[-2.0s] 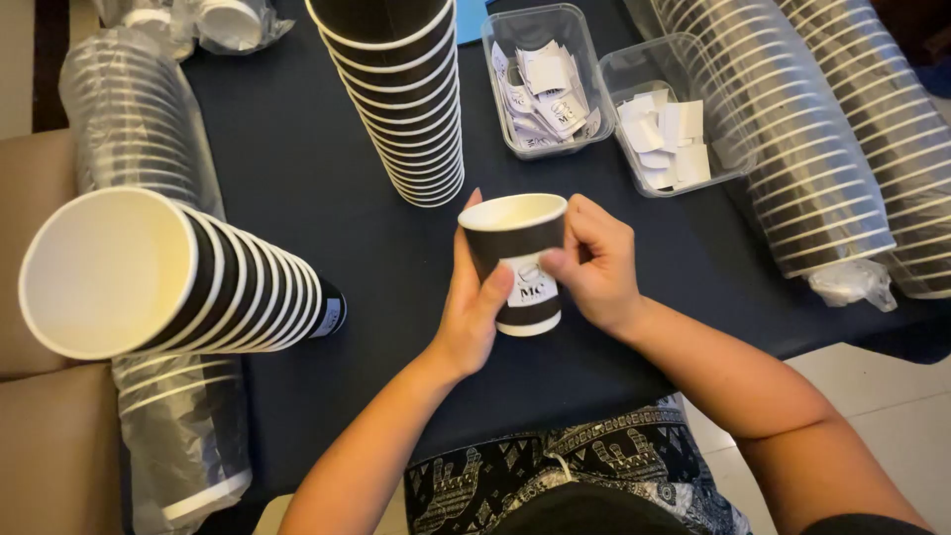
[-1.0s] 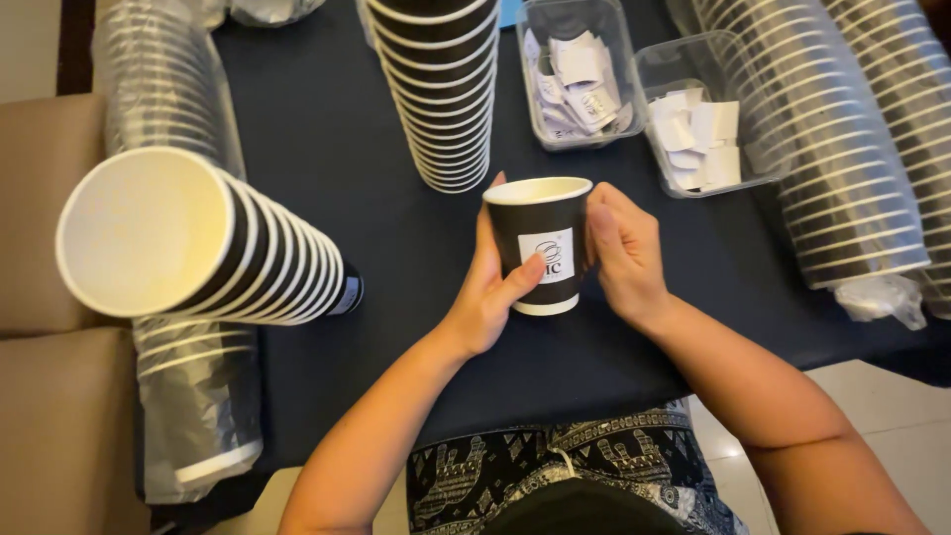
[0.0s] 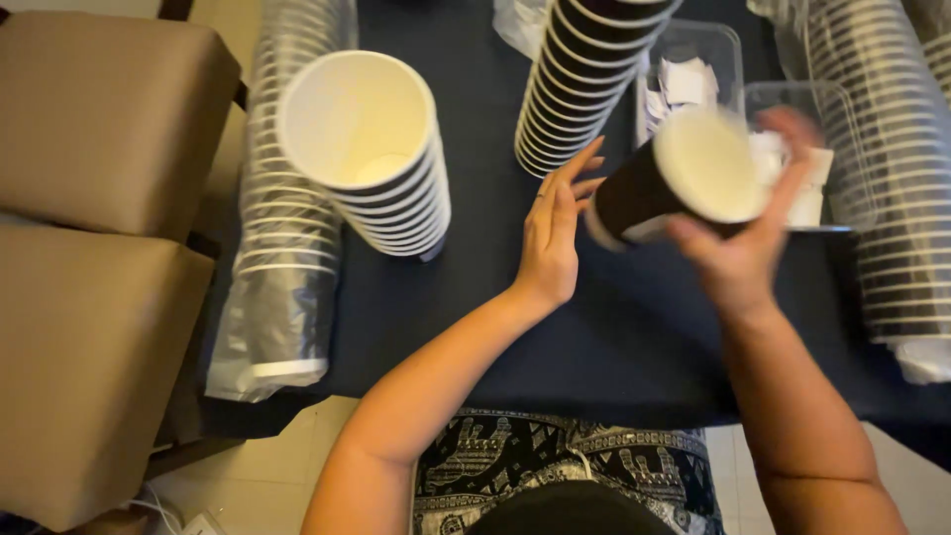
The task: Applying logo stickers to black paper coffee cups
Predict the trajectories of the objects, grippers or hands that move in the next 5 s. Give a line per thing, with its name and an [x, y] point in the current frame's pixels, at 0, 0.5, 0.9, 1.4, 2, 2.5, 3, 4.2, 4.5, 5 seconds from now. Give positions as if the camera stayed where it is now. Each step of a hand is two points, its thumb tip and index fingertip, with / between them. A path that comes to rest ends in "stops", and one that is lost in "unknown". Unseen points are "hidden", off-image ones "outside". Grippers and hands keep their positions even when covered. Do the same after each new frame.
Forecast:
black paper cup: [676, 181] [525, 145] [346, 102] stops
left hand: [561, 187]/[596, 151] [575, 193]/[608, 182] [586, 193]/[625, 196] [600, 200]/[626, 202] [615, 220]/[632, 204] [617, 222]/[632, 204] [628, 232]/[621, 177] [633, 217]/[632, 196] stops

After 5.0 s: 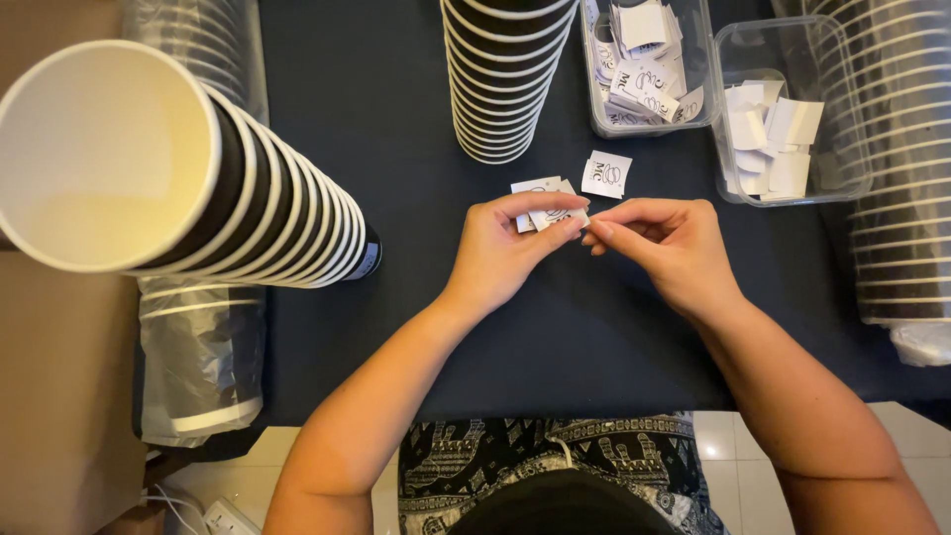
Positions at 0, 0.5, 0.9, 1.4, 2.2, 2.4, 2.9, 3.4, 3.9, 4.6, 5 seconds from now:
black paper cup: hidden hidden hidden hidden outside outside [705, 113] [565, 199] [574, 236] stops
white MC logo sticker: [559, 215] [570, 209] [592, 219] [570, 200] [654, 237] [678, 248] [748, 278] [677, 207] [600, 251] [595, 247] [571, 246]
white MC logo sticker: [533, 192] [536, 191] [547, 199] [525, 205] [479, 217] stops
left hand: [579, 221]/[577, 194] [587, 228]/[572, 210] [595, 233]/[589, 237] [547, 204]/[546, 202] [585, 202]/[477, 157] outside [567, 229]/[588, 145] [550, 210]/[559, 168] [566, 232]/[562, 185] [592, 274]/[572, 191] [558, 223]/[562, 189]
right hand: [593, 230]/[590, 221] [597, 229]/[597, 222] [587, 245]/[587, 242] [833, 97]/[816, 161] outside unknown

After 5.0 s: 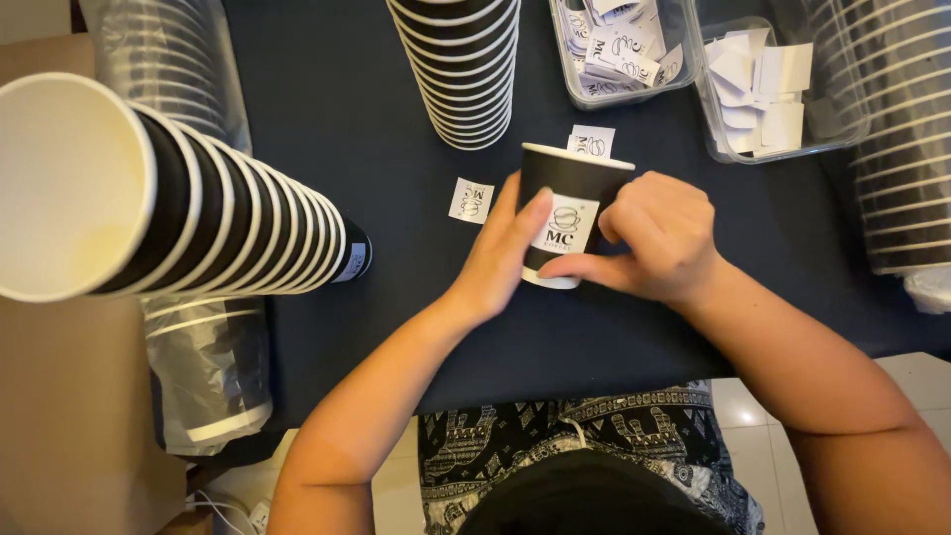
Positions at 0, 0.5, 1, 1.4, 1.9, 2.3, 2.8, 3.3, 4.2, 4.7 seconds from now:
black paper cup: [568, 213] [559, 209] [395, 138] [382, 135] [380, 152] stops
white MC logo sticker: [565, 224] [565, 250] [510, 224] [469, 205] [422, 183] stops
white MC logo sticker: [590, 141] [590, 141] [584, 155] [600, 142] [579, 189] [563, 197] [533, 183] [535, 183] [535, 183] [566, 191]
left hand: [546, 202]/[550, 167] [552, 238]/[517, 153] [455, 153]/[325, 128] [435, 144]/[314, 117] [564, 213]/[575, 200] [569, 218]/[570, 192] [557, 204]/[539, 177] [560, 207]/[541, 180] [560, 207]/[542, 177] [565, 208]/[561, 192]
right hand: [544, 258]/[622, 241] [642, 125]/[696, 153] [591, 168]/[604, 135] [620, 138]/[609, 131] [595, 195]/[579, 144] [586, 178]/[600, 142] [574, 207]/[571, 197] [577, 206]/[572, 198] [577, 206]/[572, 201] [567, 214]/[571, 209]

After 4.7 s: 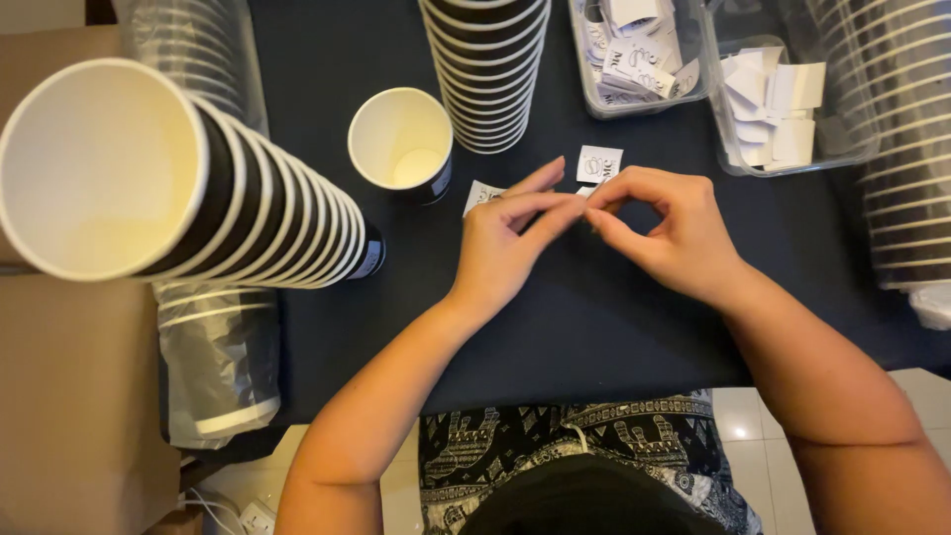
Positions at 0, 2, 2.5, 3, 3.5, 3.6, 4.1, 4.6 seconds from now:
black paper cup: hidden outside [568, 191] [574, 226] stops
white MC logo sticker: [585, 193] hidden [624, 242] [601, 235] [598, 237] [598, 237] [596, 235] [588, 231]
left hand: [581, 211]/[578, 195] [595, 181]/[479, 76] [557, 173]/[582, 183] [561, 202]/[572, 188] [581, 223]/[572, 187] [587, 231]/[570, 185] [584, 227]/[570, 186] [567, 214]/[570, 178]
right hand: [584, 216]/[588, 211] outside [640, 294]/[632, 224] [609, 214]/[626, 224] [605, 216]/[625, 225] [604, 216]/[623, 225] [602, 215]/[625, 222] [589, 222]/[645, 203]

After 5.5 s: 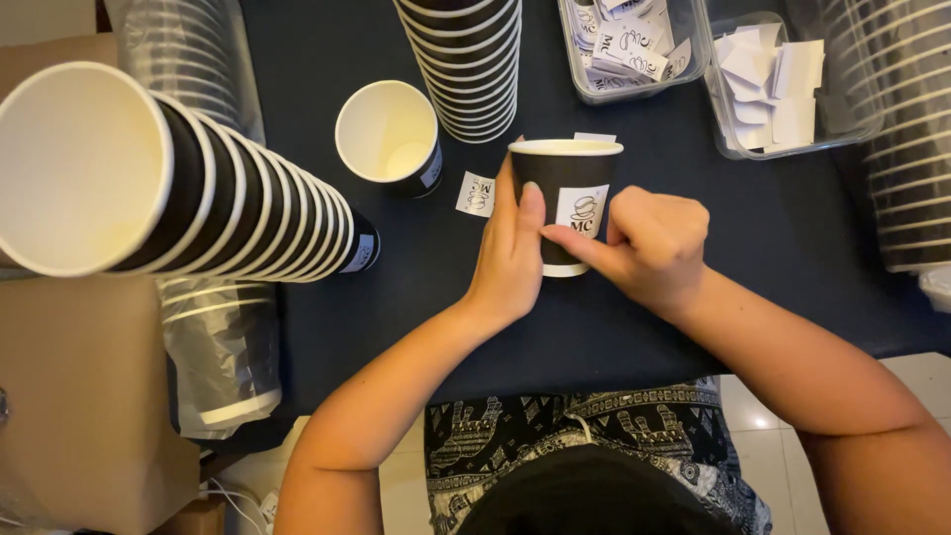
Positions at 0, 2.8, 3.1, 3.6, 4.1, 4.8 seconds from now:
black paper cup: [565, 204] [384, 136] stops
black paper cup: hidden hidden [563, 92] [550, 186] [538, 148] [539, 154]
white MC logo sticker: [594, 137] [594, 137] [594, 149] [592, 169] [591, 190] [610, 198]
left hand: [526, 190]/[519, 143] [532, 12]/outside [501, 105]/[554, 73] [560, 177]/[544, 129] [563, 195]/[497, 105] [588, 235]/[580, 195]
right hand: [558, 224]/[627, 245] outside [621, 195]/[690, 88] [614, 175]/[614, 147] [593, 188]/[605, 171] [613, 217]/[627, 210]

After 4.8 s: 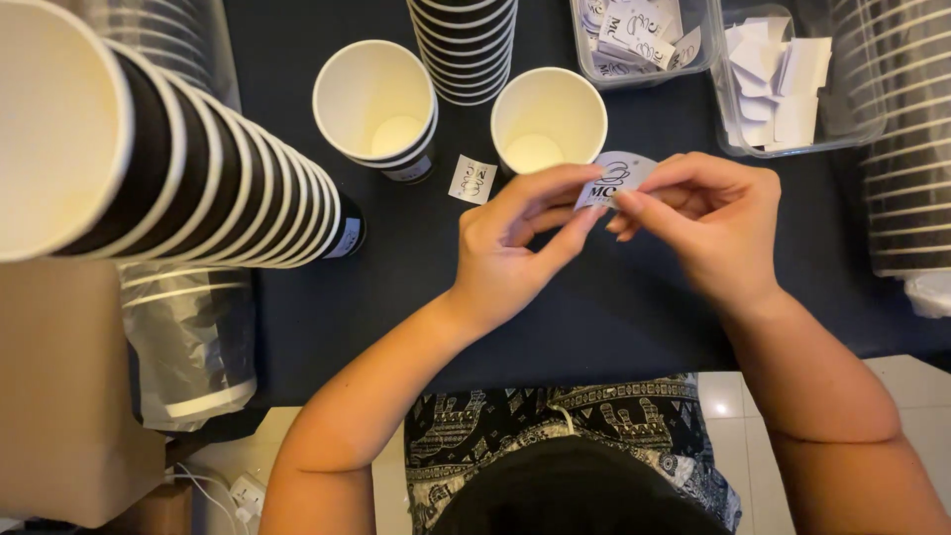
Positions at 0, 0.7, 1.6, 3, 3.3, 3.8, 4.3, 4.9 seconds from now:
black paper cup: [548, 126] [548, 126] [548, 126] [548, 126] [548, 126] [548, 126] [549, 140] [558, 174]
white MC logo sticker: [614, 181] [572, 182] [572, 185] [595, 198] [583, 179] [616, 189] [665, 131] [690, 176]
white sticker backing paper: hidden hidden hidden [633, 214] [809, 49] [803, 107] stops
left hand: [595, 220]/[591, 175] [587, 210]/[587, 177] [591, 218]/[584, 180] [587, 223]/[584, 208] [544, 223]/[535, 216] [607, 241]/[578, 235] [585, 188]/[492, 106] [535, 160]/[587, 144]
right hand: [619, 202]/[635, 195] [611, 212]/[610, 204] [616, 218]/[613, 214] [632, 218]/[638, 218] [844, 71]/[838, 82] [641, 210]/[638, 194] [685, 135]/[676, 139] [688, 161]/[688, 188]

